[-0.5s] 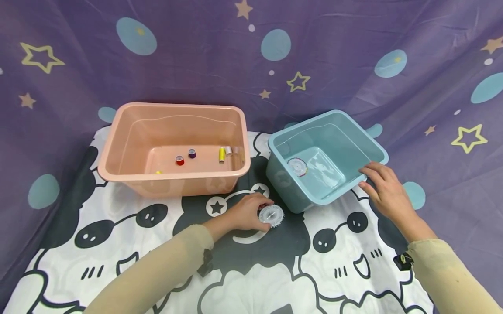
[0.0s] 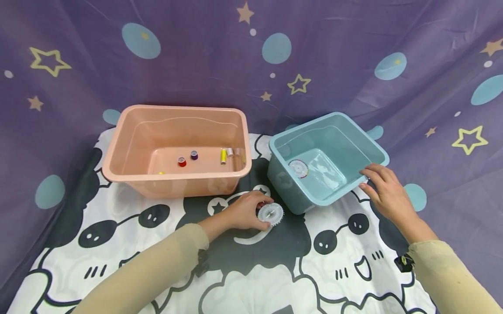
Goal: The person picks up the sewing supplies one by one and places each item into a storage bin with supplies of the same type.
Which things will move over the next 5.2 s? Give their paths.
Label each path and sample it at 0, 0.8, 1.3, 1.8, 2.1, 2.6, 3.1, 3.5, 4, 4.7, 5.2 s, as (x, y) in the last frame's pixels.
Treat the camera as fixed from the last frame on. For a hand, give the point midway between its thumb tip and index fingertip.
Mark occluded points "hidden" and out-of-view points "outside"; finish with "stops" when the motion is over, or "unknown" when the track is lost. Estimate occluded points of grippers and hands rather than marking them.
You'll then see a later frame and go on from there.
round white pin wheel: (270, 214) (272, 209) (278, 192) (291, 172) (299, 165) (308, 161) (315, 157) (315, 157) (300, 170) stops
left hand: (266, 214) (266, 209) (274, 192) (287, 173) (295, 165) (302, 160) (308, 156) (307, 158) (312, 156) (312, 155) (306, 152)

